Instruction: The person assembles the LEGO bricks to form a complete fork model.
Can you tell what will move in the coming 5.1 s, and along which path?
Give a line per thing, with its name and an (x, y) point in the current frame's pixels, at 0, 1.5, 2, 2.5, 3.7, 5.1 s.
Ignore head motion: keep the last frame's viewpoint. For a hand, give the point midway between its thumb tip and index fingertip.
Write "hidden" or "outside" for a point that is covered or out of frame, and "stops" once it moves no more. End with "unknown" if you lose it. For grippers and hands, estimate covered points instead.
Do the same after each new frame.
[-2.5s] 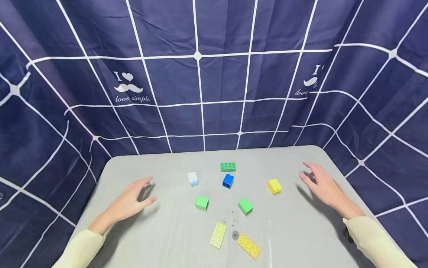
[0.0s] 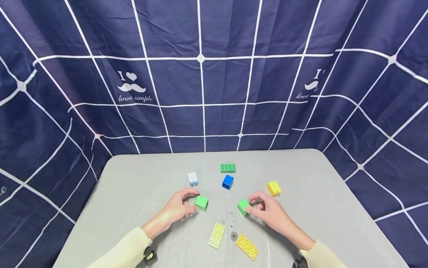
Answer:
light green square brick: (201, 203) (196, 202) (189, 203) (181, 202) (178, 204) (178, 204)
left hand: (204, 203) (199, 203) (195, 203) (188, 204) (183, 206) (182, 206)

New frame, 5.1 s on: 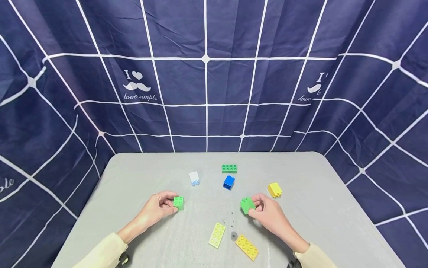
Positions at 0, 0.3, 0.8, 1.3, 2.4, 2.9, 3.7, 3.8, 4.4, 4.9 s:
light green square brick: (247, 205) (248, 204) (245, 205) (234, 201) (204, 194) (192, 196) (180, 196) (179, 195) (177, 199) (177, 198)
right hand: (258, 209) (259, 208) (255, 208) (243, 204) (212, 197) (199, 198) (186, 198) (186, 198) (184, 201) (184, 201)

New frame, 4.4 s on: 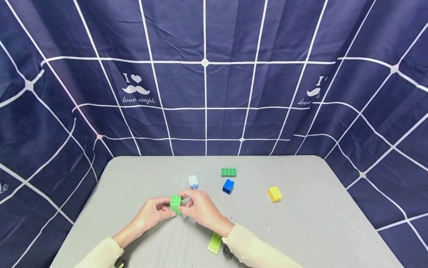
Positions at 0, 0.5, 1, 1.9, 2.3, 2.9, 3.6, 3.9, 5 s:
left hand: (181, 211) (181, 209) (181, 210) (180, 209) (176, 210) (178, 223) (199, 235) (207, 240) (225, 246)
right hand: (182, 205) (183, 205) (183, 205) (186, 205) (193, 207) (200, 210) (220, 220) (232, 223) (249, 252)

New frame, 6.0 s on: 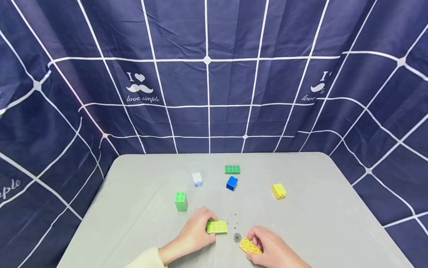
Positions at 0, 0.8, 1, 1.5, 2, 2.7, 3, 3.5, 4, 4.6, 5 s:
golden yellow flat plate: (251, 248) (251, 245) (249, 241) (245, 229) (240, 222) (236, 221) stops
left hand: (221, 234) (221, 226) (220, 226) (220, 226) (220, 226) (219, 226) (219, 227) stops
right hand: (255, 253) (255, 251) (253, 247) (248, 234) (245, 226) (241, 226) (242, 225) (243, 226) (244, 226) (246, 224) (250, 220)

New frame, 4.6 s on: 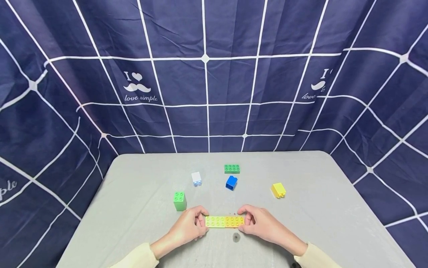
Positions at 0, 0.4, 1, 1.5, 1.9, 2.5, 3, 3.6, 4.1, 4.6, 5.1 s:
yellow square brick: (278, 191) (278, 191) (278, 191) (278, 191) (279, 190) (278, 190) (281, 187) (282, 185) (273, 192) (262, 204) (253, 213)
right hand: (245, 224) (250, 219) (272, 199) (286, 192) (289, 194) (288, 196) (291, 193) (292, 189) (284, 195) (272, 206) (263, 215)

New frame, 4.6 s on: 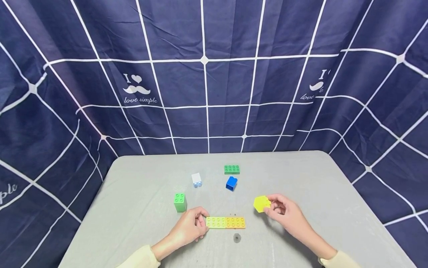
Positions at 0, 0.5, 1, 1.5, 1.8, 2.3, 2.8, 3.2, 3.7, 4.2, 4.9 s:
yellow square brick: (262, 204) (253, 213) (247, 217) (243, 219) stops
right hand: (272, 206) (263, 215) (255, 220) (252, 222) (251, 223) (249, 222) (248, 223) (247, 223) (248, 223) (245, 206) (244, 181)

